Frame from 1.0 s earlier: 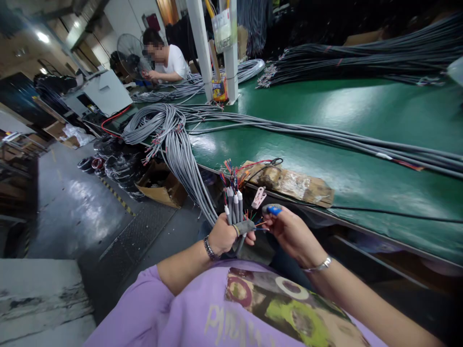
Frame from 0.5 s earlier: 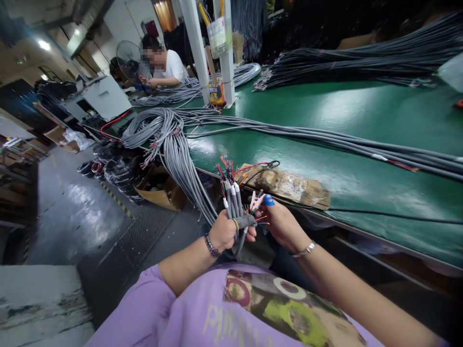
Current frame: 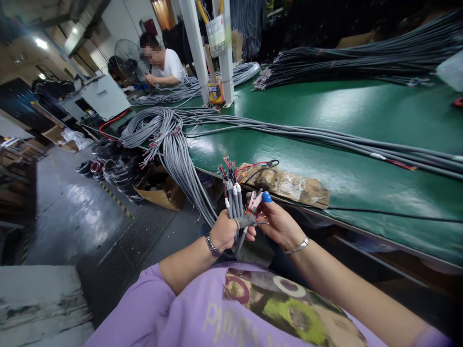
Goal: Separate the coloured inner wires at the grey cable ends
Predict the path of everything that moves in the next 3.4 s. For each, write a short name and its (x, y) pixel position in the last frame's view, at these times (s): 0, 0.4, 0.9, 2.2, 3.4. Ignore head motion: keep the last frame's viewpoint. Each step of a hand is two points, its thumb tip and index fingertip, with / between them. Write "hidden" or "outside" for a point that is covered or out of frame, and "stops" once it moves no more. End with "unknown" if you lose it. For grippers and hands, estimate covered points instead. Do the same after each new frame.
bundle of grey cables: (234, 203) (230, 208) (232, 205) (231, 212) (228, 202)
left hand: (256, 216)/(254, 222) (253, 220)/(250, 226) (255, 213)/(253, 221) (253, 224)/(250, 231) (250, 213)/(248, 220)

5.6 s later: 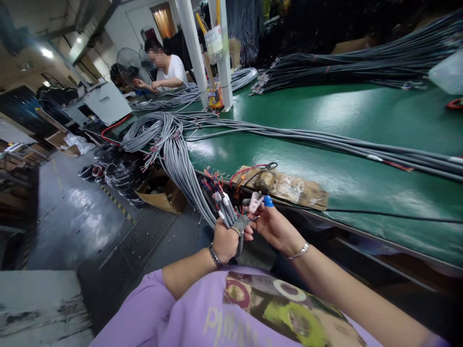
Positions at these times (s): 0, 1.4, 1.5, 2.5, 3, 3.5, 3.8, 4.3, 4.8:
bundle of grey cables: (226, 209) (233, 215) (235, 217) (233, 219) (225, 211) (232, 205) (230, 206) (224, 206) (229, 205)
left hand: (247, 215)/(247, 223) (251, 229)/(250, 236) (252, 235)/(251, 239) (254, 230)/(249, 235) (247, 221)/(247, 229) (254, 215)/(254, 224) (254, 217)/(253, 226) (249, 211)/(248, 219) (251, 212)/(251, 220)

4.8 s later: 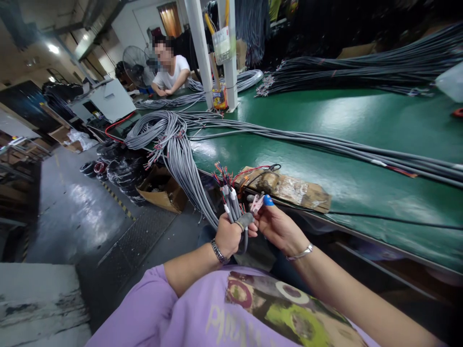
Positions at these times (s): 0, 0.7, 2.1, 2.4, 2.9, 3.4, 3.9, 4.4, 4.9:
bundle of grey cables: (231, 204) (221, 210) (245, 245) (194, 218) (229, 215) (222, 216) (235, 223) (222, 216) (220, 207)
single grey cable: hidden hidden (256, 257) (265, 252) (251, 241) (240, 240) (242, 241) (235, 239) (231, 235)
left hand: (254, 212)/(253, 220) (242, 219)/(243, 225) (258, 265)/(252, 258) (215, 226)/(226, 226) (250, 231)/(252, 229) (244, 225)/(244, 234) (254, 239)/(247, 238) (244, 228)/(241, 235) (243, 224)/(237, 230)
right hand: (263, 196)/(254, 204) (235, 254)/(234, 243) (257, 253)/(255, 249) (264, 247)/(261, 246) (249, 249)/(247, 254) (245, 250)/(246, 254) (242, 233)/(248, 235) (247, 235)/(251, 237) (270, 217)/(259, 225)

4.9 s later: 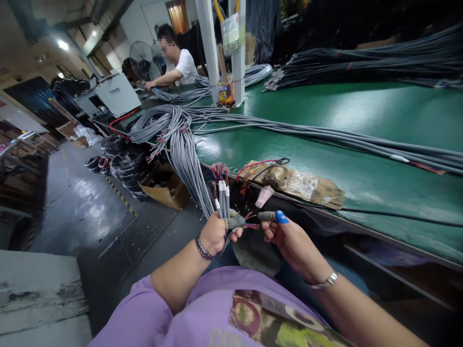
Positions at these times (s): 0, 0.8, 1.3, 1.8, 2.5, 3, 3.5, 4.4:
bundle of grey cables: (223, 200) (241, 190) (245, 190) (232, 202) (238, 200) (239, 200) (234, 210) (232, 210)
left hand: (247, 218)/(240, 225) (255, 216)/(252, 217) (258, 216)/(256, 216) (257, 221)/(250, 227) (261, 214)/(257, 225) (262, 216)/(257, 227) (259, 222)/(254, 232) (255, 219)/(253, 230)
right hand: (276, 212)/(264, 221) (273, 191)/(259, 201) (271, 187)/(260, 196) (267, 192)/(260, 199) (272, 185)/(260, 195) (271, 185)/(261, 197) (271, 214)/(258, 218) (261, 220)/(263, 228)

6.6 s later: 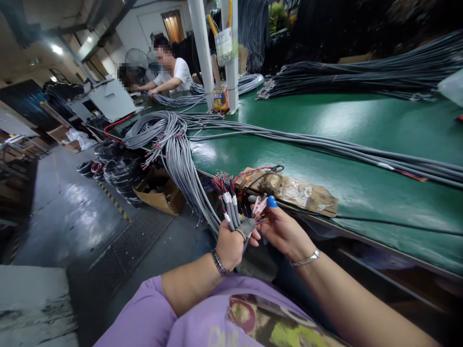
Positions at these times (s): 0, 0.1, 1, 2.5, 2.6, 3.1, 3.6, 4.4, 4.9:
bundle of grey cables: (231, 211) (233, 211) (242, 222) (231, 212) (232, 210) (236, 209) (236, 219) (238, 218) (232, 218)
left hand: (256, 219)/(254, 230) (257, 218)/(255, 230) (264, 236)/(258, 245) (256, 221)/(253, 231) (255, 218)/(253, 227) (260, 218)/(255, 225) (258, 230)/(253, 237) (261, 232)/(257, 237) (254, 230)/(253, 238)
right hand: (269, 197)/(255, 208) (269, 197)/(254, 205) (255, 223)/(259, 231) (264, 198)/(257, 206) (265, 198)/(256, 205) (266, 198)/(253, 206) (258, 215)/(255, 226) (255, 227)/(256, 232) (252, 228)/(255, 235)

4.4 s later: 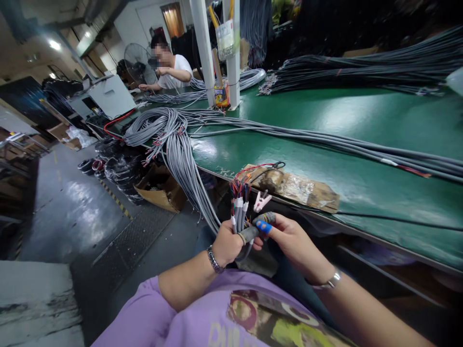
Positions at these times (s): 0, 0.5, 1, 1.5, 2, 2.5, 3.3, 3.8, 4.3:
bundle of grey cables: (239, 215) (233, 215) (224, 209) (231, 212) (227, 209) (233, 200) stops
left hand: (262, 228)/(258, 233) (255, 226)/(253, 234) (247, 218)/(246, 226) (254, 222)/(251, 231) (252, 222)/(248, 227) (259, 216)/(257, 222) (259, 218)/(254, 224) (255, 213)/(254, 222) (257, 210)/(255, 221)
right hand: (256, 223)/(257, 229) (253, 224)/(256, 231) (262, 219)/(262, 227) (251, 221)/(257, 228) (263, 211)/(262, 219) (266, 192)/(261, 203) (271, 191)/(260, 201) (264, 196)/(260, 205) (267, 192)/(257, 201)

